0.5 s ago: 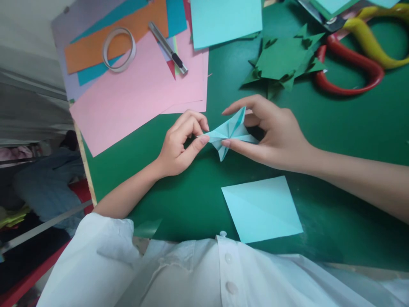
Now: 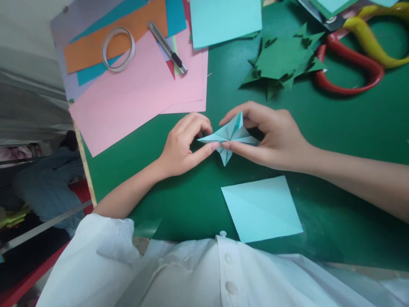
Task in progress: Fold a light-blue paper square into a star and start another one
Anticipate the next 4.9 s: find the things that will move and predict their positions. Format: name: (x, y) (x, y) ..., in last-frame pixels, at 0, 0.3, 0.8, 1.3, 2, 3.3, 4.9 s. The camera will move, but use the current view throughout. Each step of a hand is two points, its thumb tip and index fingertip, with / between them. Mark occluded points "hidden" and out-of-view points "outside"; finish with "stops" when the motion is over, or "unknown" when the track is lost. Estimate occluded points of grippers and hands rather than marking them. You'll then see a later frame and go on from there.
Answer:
light-blue origami star: (228, 139) (226, 140) (221, 138) (216, 136) (223, 139) stops
left hand: (221, 142)/(208, 141) (222, 142)/(202, 148) (225, 143)/(204, 143) (218, 141)/(203, 143) (208, 137)/(215, 147) (219, 162)/(226, 142) (221, 154)/(219, 155)
right hand: (220, 143)/(222, 126) (220, 145)/(223, 126) (225, 136)/(228, 134) (226, 133)/(231, 136) (239, 151)/(244, 154) (238, 152)/(244, 149) unknown

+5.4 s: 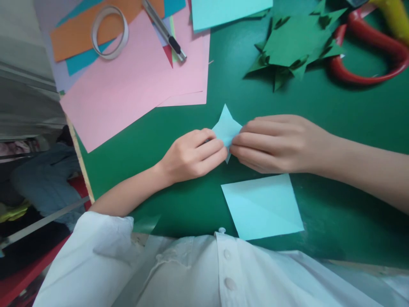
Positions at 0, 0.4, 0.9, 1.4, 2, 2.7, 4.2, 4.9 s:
left hand: (222, 148)/(218, 152) (220, 147)/(218, 151) (222, 147)/(219, 152) (224, 147)/(221, 151) (220, 146)/(220, 149) (219, 150)/(221, 142) (212, 148)/(217, 139) (213, 145)/(226, 125)

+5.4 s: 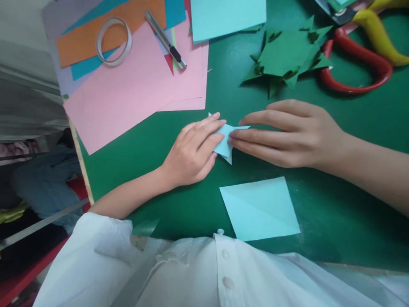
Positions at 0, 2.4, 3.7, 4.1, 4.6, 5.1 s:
left hand: (214, 150)/(227, 139) (220, 149)/(215, 155) (219, 149)/(218, 151) (217, 149)/(215, 148) (216, 151)/(219, 142) (215, 151)/(222, 139)
right hand: (243, 141)/(237, 143) (234, 154)/(235, 154) (234, 148)/(235, 151) (237, 145)/(231, 151) (229, 144)/(228, 134) (229, 144)/(230, 127)

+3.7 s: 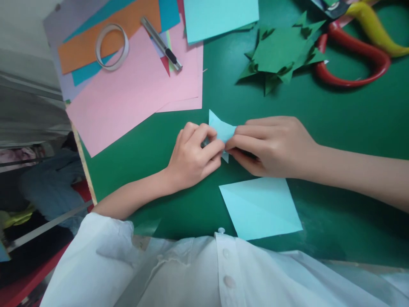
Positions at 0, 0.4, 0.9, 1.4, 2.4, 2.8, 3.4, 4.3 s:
light-blue origami star: (222, 134) (221, 135) (221, 136) (222, 136) (223, 137) (222, 136) (221, 143) (222, 144)
left hand: (217, 147)/(217, 149) (215, 148)/(213, 147) (215, 150)/(217, 141) (213, 150)/(220, 138) (224, 155)/(213, 139) (211, 153)/(221, 130) (211, 153)/(226, 134) (210, 152)/(227, 137)
right hand: (232, 146)/(233, 149) (235, 143)/(229, 149) (226, 143)/(225, 133) (227, 142)/(227, 125) (237, 140)/(230, 128) (242, 136)/(231, 134) (239, 144)/(229, 140) (237, 146)/(231, 143)

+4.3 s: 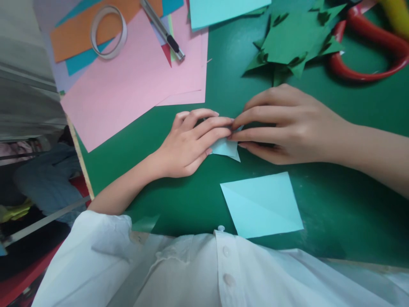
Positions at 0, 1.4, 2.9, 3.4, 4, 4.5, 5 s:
light-blue origami star: (225, 141) (226, 135) (225, 129) stops
left hand: (212, 149)/(231, 134) (218, 150)/(219, 152) (221, 144)/(216, 148) (221, 142)/(217, 146) (219, 141)/(218, 145) stops

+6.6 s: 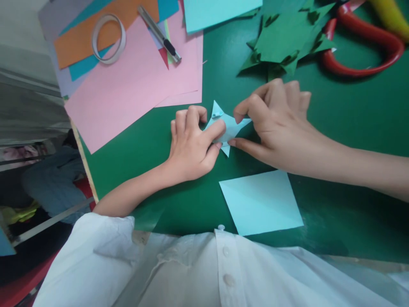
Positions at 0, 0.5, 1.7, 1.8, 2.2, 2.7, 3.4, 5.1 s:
light-blue origami star: (224, 128) (225, 128) (224, 128) (224, 131) (223, 135) (225, 139) (224, 131) (229, 129)
left hand: (215, 142)/(217, 135) (214, 143)/(219, 135) (221, 144)/(219, 120) (221, 143)/(221, 120) (220, 146)/(223, 125) (222, 150)/(227, 133) (219, 147)/(222, 150) (225, 145)/(221, 148)
right hand: (227, 135)/(231, 115) (229, 137)/(229, 118) (246, 126)/(236, 127) (243, 130)/(233, 129) (244, 144)/(236, 146) (242, 146)/(233, 153) (242, 147)/(238, 151) unknown

